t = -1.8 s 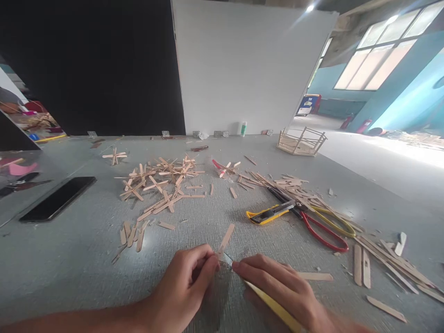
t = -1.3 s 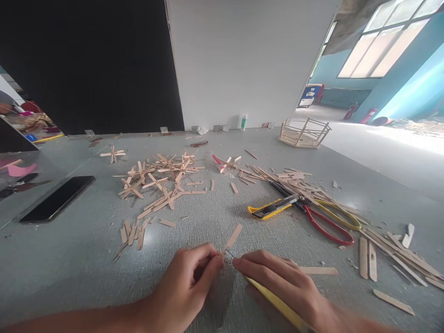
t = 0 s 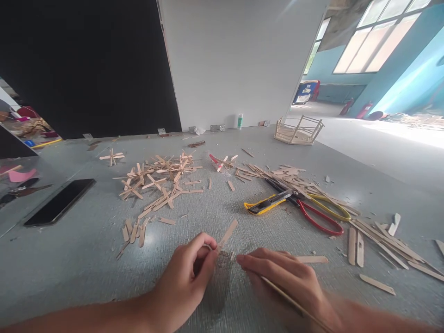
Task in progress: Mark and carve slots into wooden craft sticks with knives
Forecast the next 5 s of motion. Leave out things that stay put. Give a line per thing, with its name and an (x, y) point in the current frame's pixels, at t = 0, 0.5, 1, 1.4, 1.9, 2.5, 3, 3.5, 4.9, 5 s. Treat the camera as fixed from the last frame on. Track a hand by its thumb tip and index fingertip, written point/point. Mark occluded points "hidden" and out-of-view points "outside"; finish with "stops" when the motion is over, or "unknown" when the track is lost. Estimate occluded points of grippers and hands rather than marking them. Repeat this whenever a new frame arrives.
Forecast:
slim yellow utility knife: (283, 294) (283, 294) (291, 294) (291, 293) (286, 287) (274, 271) (284, 280) (291, 288) (277, 267) (276, 264)
slotted wooden craft stick: (226, 237) (228, 239) (235, 244) (239, 253) (232, 263) stops
left hand: (219, 248)/(215, 264) (223, 253)/(220, 265) (226, 260)/(227, 276) (223, 262)/(226, 283) (224, 265)/(224, 287) (219, 261)/(217, 283) (222, 257)/(220, 282) (222, 260)/(221, 281) (226, 263)/(226, 283) (227, 261)/(226, 282)
right hand: (256, 277)/(238, 267) (249, 279)/(238, 258) (252, 287)/(237, 265) (253, 288)/(237, 271) (247, 291)/(232, 279) (238, 271)/(239, 282) (246, 279)/(235, 270) (248, 283)/(234, 274) (242, 261)/(232, 274) (243, 260)/(232, 273)

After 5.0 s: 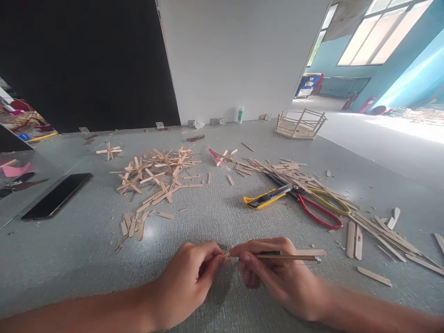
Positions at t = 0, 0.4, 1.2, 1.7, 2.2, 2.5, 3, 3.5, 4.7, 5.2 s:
slim yellow utility knife: (275, 257) (277, 259) (290, 274) (284, 277) (280, 277) (279, 278) (280, 279) (278, 278) (258, 306) (257, 311)
slotted wooden craft stick: (228, 254) (228, 254) (230, 235) (229, 231) (225, 230) (225, 231) (225, 229) (227, 230) (233, 253) (234, 254)
left hand: (225, 255)/(224, 274) (225, 254)/(221, 276) (222, 244)/(217, 267) (222, 246)/(220, 263) (225, 251)/(222, 268) (225, 250)/(222, 266) (226, 249)/(225, 265) (223, 250)/(222, 266) (220, 253)/(218, 271) (220, 254)/(219, 271)
right hand: (242, 254)/(231, 266) (243, 253)/(228, 263) (254, 256)/(239, 252) (249, 257)/(232, 251) (248, 258)/(229, 252) (249, 260)/(229, 255) (247, 259)/(230, 254) (244, 261)/(229, 253) (239, 291)/(225, 286) (235, 293)/(237, 292)

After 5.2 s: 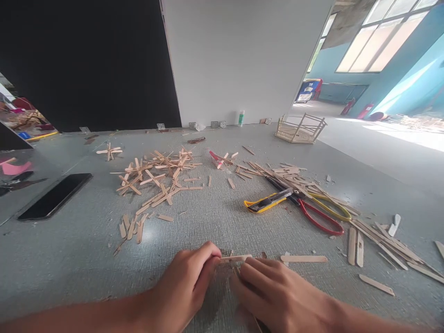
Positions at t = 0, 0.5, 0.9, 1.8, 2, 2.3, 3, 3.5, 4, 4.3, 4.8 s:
slim yellow utility knife: (258, 320) (261, 321) (262, 322) (263, 321) (263, 320) (261, 326) (271, 316) (266, 322) (264, 315) (271, 307) (290, 280)
slotted wooden craft stick: (234, 259) (232, 262) (232, 263) (232, 265) (232, 265) (234, 264) (229, 267) (230, 267) (233, 260) (233, 259) (230, 252)
right hand: (236, 301)/(237, 299) (241, 297)/(238, 306) (239, 302)/(240, 311) (240, 300)/(246, 316) (240, 298)/(242, 312) (238, 303)/(242, 309) (237, 302)/(242, 314) (235, 309)/(242, 312) (240, 295)/(227, 291) (243, 295)/(217, 280) (257, 278)/(229, 264)

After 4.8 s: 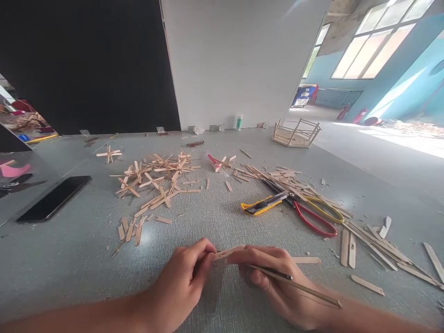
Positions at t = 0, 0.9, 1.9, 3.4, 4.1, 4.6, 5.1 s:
slim yellow utility knife: (283, 279) (269, 273) (266, 268) (272, 274) (275, 277) (276, 279) (277, 282)
slotted wooden craft stick: (226, 253) (232, 252) (234, 247) (229, 256) stops
left hand: (217, 253)/(216, 271) (219, 256)/(219, 269) (216, 259)/(218, 270) (218, 259)/(228, 266) (221, 263)/(222, 272) (221, 266)/(225, 272) (222, 259)/(226, 266)
right hand: (251, 277)/(225, 264) (246, 256)/(238, 253) (244, 249)/(237, 247) (243, 252)/(246, 263) (244, 249)/(251, 267) (245, 256)/(251, 270) (248, 260)/(238, 263)

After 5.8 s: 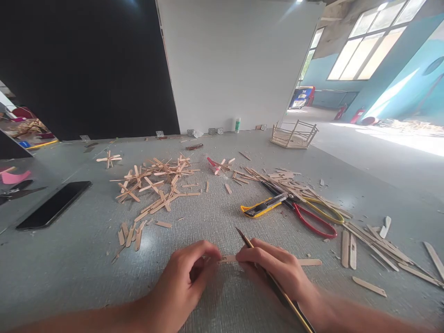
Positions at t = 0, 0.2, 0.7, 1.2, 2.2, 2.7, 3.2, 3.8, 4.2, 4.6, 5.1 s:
slim yellow utility knife: (276, 285) (276, 285) (275, 285) (273, 290) (272, 295) (271, 293) (273, 290) (270, 291) (266, 298) (266, 296) (274, 283)
slotted wooden craft stick: (230, 260) (230, 261) (228, 273) (228, 278) (227, 280) (229, 276) (230, 267) (230, 267) (229, 275) (228, 276) (231, 259)
left hand: (220, 259)/(221, 271) (220, 261)/(221, 271) (224, 271)/(227, 282) (221, 277)/(224, 290) (214, 281)/(221, 295) (210, 280)/(221, 292) (212, 278)/(225, 286) (209, 275)/(226, 281) (212, 294)/(225, 295) (215, 294)/(229, 295) (213, 267)/(221, 269)
right hand: (248, 263)/(236, 269) (250, 265)/(238, 269) (254, 272)/(241, 274) (251, 275)/(237, 276) (258, 289)/(237, 281) (260, 287)/(237, 281) (259, 283)/(237, 273) (256, 285)/(234, 273) (264, 303)/(234, 285) (267, 310)/(234, 285) (252, 270)/(239, 267)

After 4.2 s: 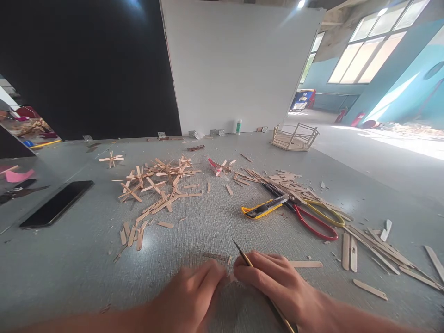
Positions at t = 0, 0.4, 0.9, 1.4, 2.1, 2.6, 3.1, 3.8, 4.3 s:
slim yellow utility knife: (268, 298) (267, 296) (275, 284) (276, 274) (258, 285) (252, 289) (249, 283) (264, 281) (263, 282)
slotted wooden craft stick: (230, 276) (230, 276) (232, 260) (230, 254) (237, 273) (242, 263) (245, 262) (231, 252) (224, 247)
left hand: (213, 294)/(226, 296) (217, 295)/(230, 296) (214, 268)/(222, 269) (222, 274)/(232, 274) (232, 313)/(244, 285) (233, 316)/(244, 283) (230, 313)/(251, 283) (221, 267)/(226, 270) (218, 257)/(213, 275)
right hand: (266, 302)/(236, 285) (268, 310)/(236, 285) (253, 271)/(240, 267) (256, 256)/(248, 251) (266, 306)/(242, 298) (252, 307)/(234, 295) (260, 312)/(235, 300) (251, 267)/(251, 281) (246, 264)/(243, 270)

